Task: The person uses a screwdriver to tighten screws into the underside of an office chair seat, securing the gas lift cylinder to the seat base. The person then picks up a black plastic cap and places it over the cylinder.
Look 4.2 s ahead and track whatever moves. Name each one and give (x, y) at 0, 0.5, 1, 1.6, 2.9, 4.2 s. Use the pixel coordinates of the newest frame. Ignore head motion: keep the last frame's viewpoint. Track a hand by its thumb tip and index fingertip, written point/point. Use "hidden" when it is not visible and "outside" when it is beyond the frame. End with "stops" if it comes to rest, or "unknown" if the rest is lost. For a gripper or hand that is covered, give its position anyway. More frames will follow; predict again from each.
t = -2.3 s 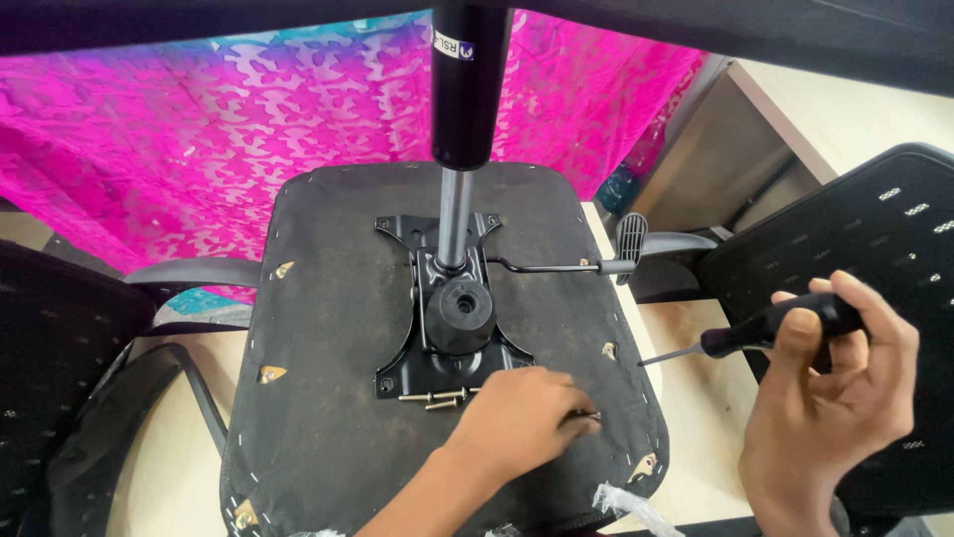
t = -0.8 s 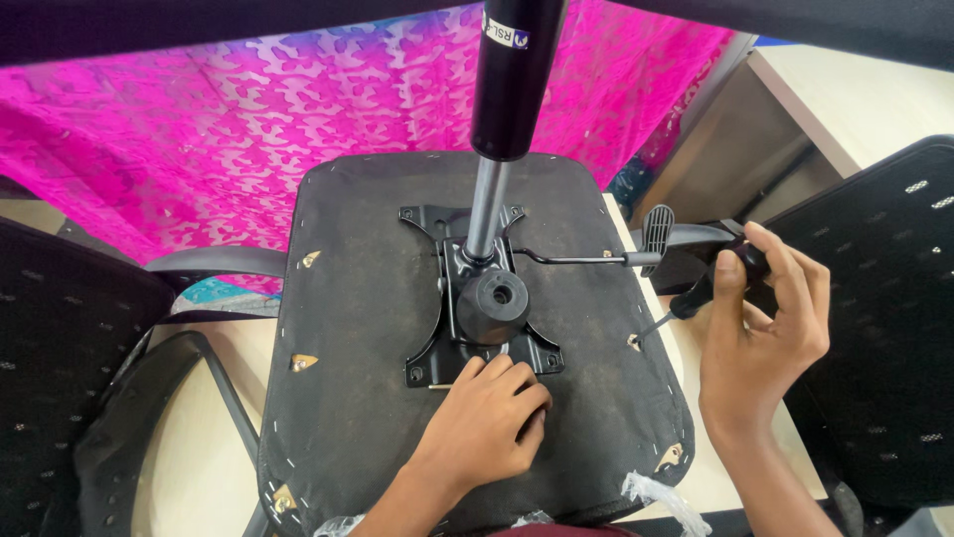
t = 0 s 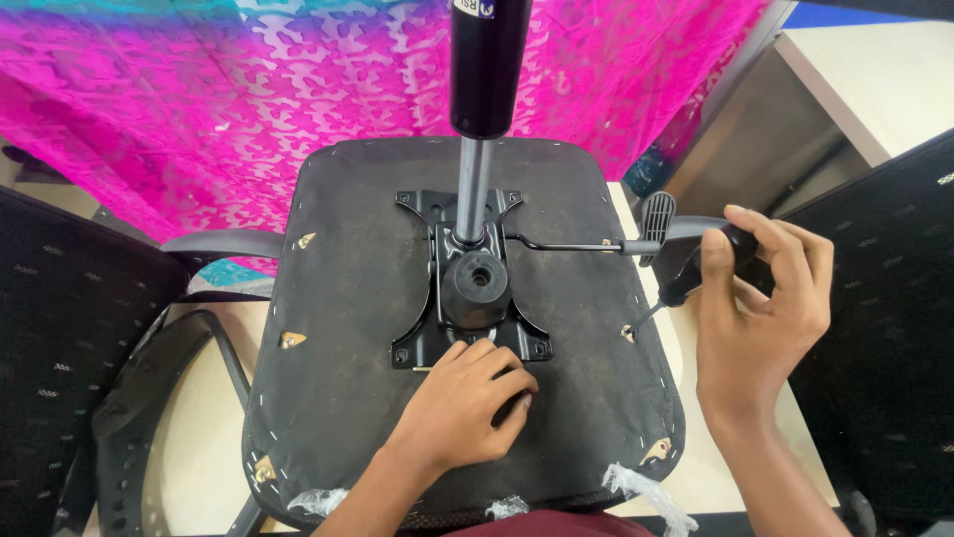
left hand: (523, 403)/(525, 396) (640, 326)/(637, 292) (686, 297)/(675, 245) (703, 287)/(695, 233) (706, 288)/(701, 223) (698, 291)/(687, 240)
right hand: (710, 237)/(730, 213) (712, 238)/(721, 211) (698, 245)/(709, 218) (722, 244)/(757, 196) (729, 238)/(733, 190) (709, 243)/(742, 199)

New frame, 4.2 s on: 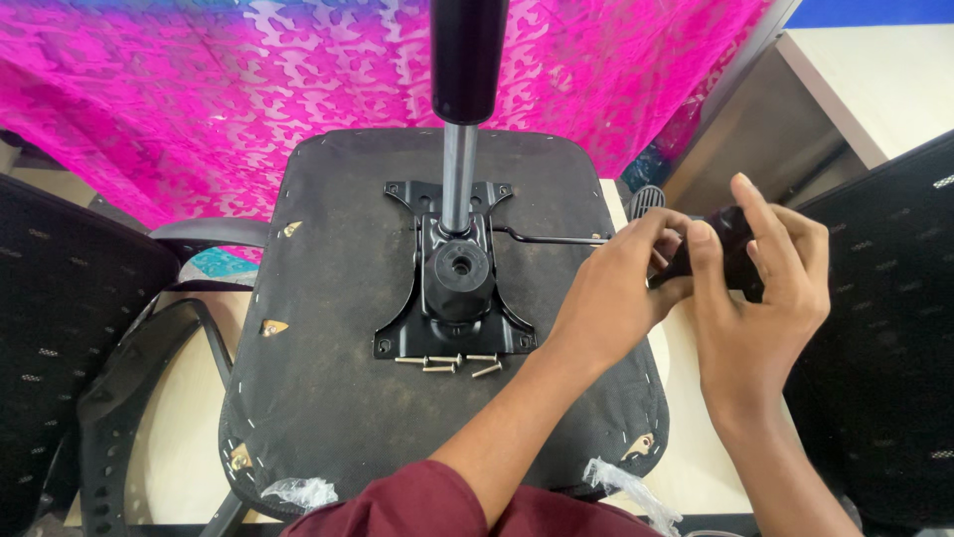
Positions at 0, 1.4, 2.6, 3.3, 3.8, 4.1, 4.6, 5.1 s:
left hand: (696, 282)/(686, 230) (687, 286)/(682, 235) (690, 280)/(682, 229) (695, 278)/(695, 222) (693, 281)/(687, 214) (694, 279)/(681, 222) (696, 274)/(694, 211) (695, 280)/(699, 225)
right hand: (707, 231)/(742, 187) (695, 235)/(739, 181) (684, 232)/(738, 173) (704, 218)/(736, 177) (697, 223)/(742, 164) (691, 231)/(726, 183) (718, 223)/(761, 162) (723, 217)/(754, 170)

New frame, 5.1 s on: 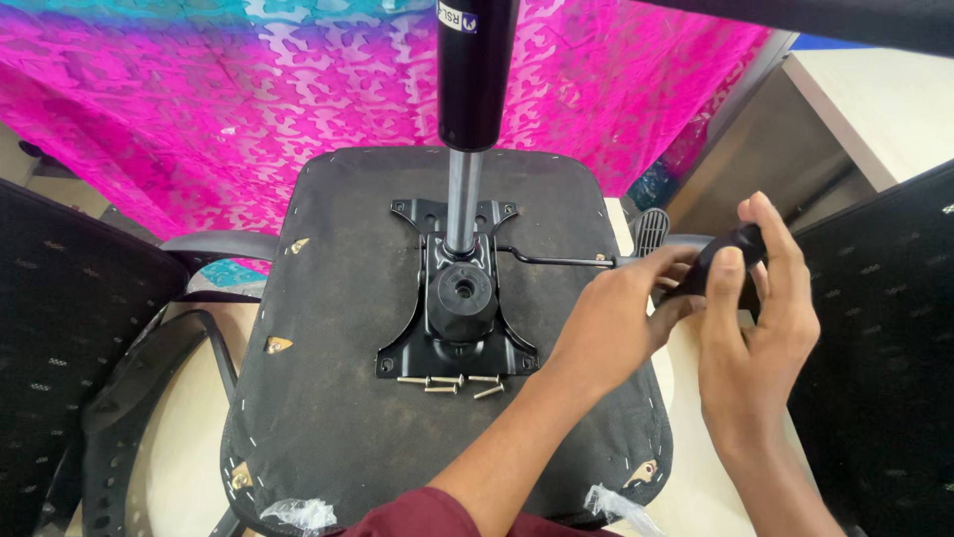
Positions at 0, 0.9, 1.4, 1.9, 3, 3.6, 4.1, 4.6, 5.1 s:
left hand: (698, 305)/(702, 250) (700, 309)/(692, 242) (702, 305)/(704, 239) (700, 305)/(709, 246) (708, 307)/(704, 239) (701, 308)/(699, 244) (694, 308)/(696, 247) (689, 312)/(696, 253) (654, 339)/(652, 311)
right hand: (725, 245)/(756, 201) (715, 249)/(746, 205) (720, 246)/(752, 195) (745, 262)/(760, 207) (727, 242)/(746, 195) (732, 249)/(744, 206) (704, 257)/(736, 215) (697, 250)/(726, 207) (714, 261)/(720, 213)

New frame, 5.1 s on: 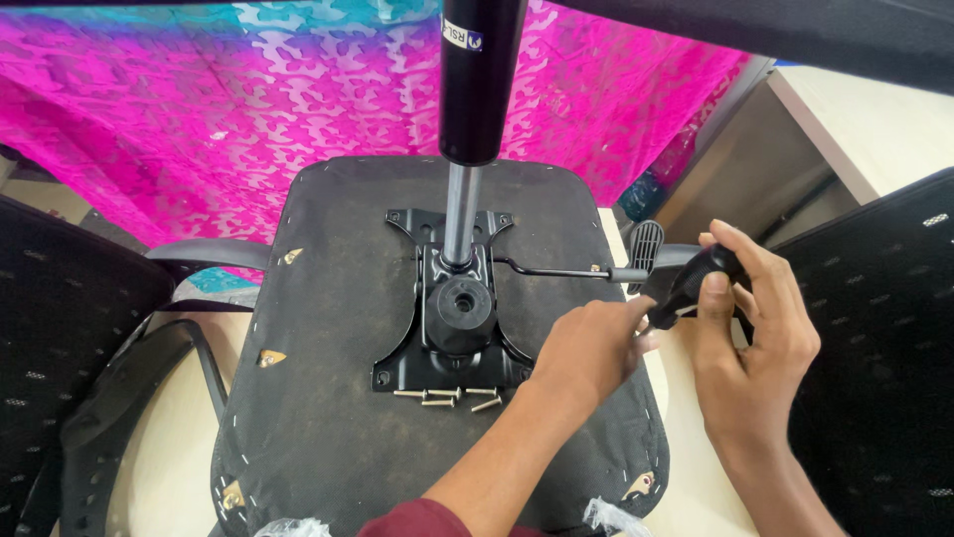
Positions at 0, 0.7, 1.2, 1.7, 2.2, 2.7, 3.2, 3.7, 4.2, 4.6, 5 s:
left hand: (649, 345)/(647, 318) (617, 358)/(614, 350) stops
right hand: (712, 271)/(718, 224) (722, 271)/(743, 224) (704, 278)/(729, 236) (706, 277)/(737, 237) (722, 273)/(747, 233) (701, 277)/(729, 229) (708, 269)/(737, 219) (726, 274)/(756, 217) (713, 266)/(738, 220) (713, 272)/(752, 219) (715, 277)/(748, 220)

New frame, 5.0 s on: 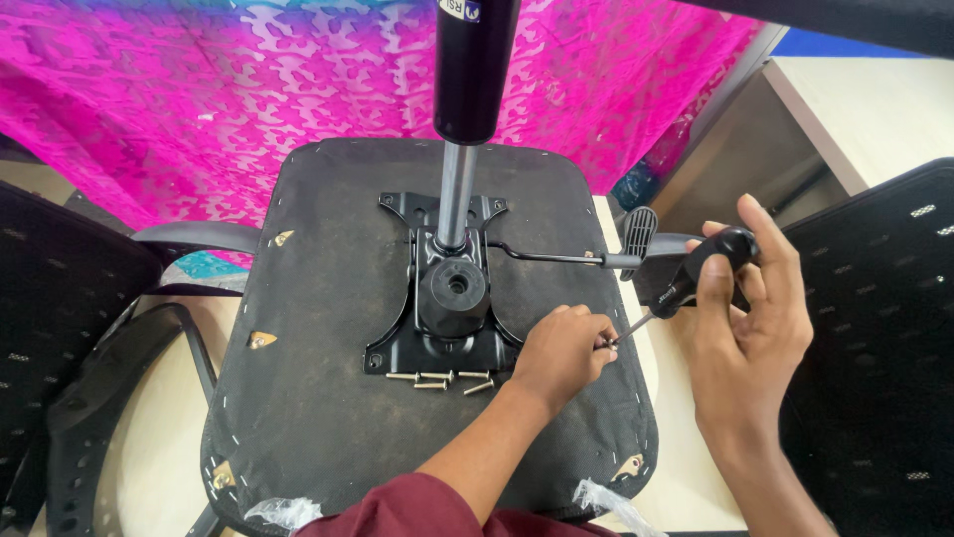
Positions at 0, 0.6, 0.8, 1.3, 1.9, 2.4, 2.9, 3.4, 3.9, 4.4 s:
black-handled screwdriver: (678, 286) (704, 280) (662, 286) (633, 290) (676, 215) (632, 203) (634, 205) (633, 206) (632, 201) (640, 195)
silver screw: (608, 343) (586, 362) (513, 372) (472, 371) hidden hidden hidden hidden hidden hidden
left hand: (612, 352)/(611, 342) (591, 377)/(581, 358) (521, 386)/(518, 368) (455, 387)/(459, 367) (455, 392)/(460, 374) (467, 413)/(479, 385) (469, 417)/(478, 388) (468, 415)/(477, 386) stops
right hand: (710, 262)/(744, 205) (747, 256)/(790, 221) (691, 259)/(725, 218) (648, 272)/(678, 229) (689, 199)/(757, 155) (624, 187)/(659, 141) (632, 187)/(668, 141) (634, 183)/(672, 140) (647, 162)/(664, 127) (655, 158)/(670, 122)

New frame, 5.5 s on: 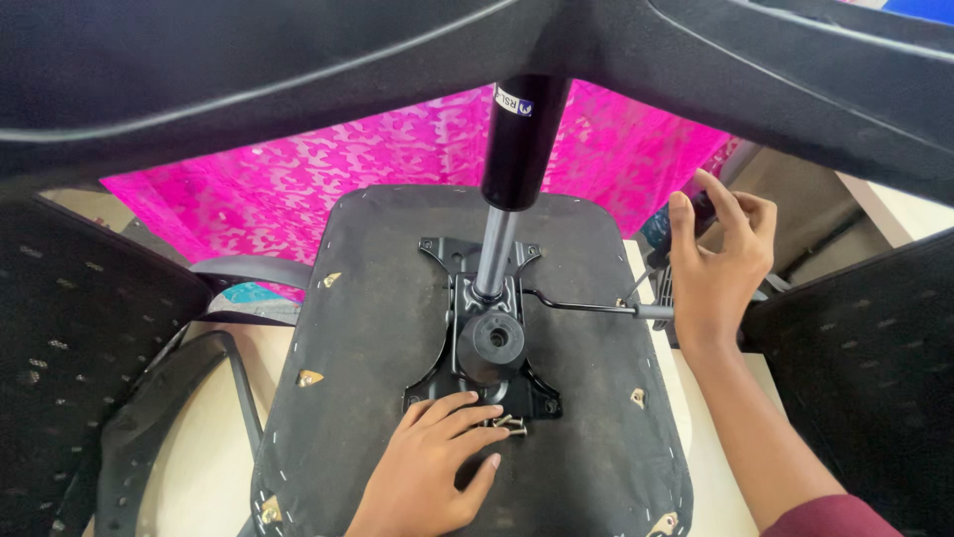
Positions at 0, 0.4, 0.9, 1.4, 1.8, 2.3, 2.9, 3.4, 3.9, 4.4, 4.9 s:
right hand: (680, 199)/(701, 175) (692, 190)/(701, 167) (685, 185)/(701, 170) (689, 191)/(706, 169) (680, 193)/(696, 168) (699, 187)/(711, 156) (689, 198)/(701, 173) (689, 203)/(699, 172) (706, 196)/(713, 159) (698, 205)/(698, 177) (676, 220)/(689, 190)

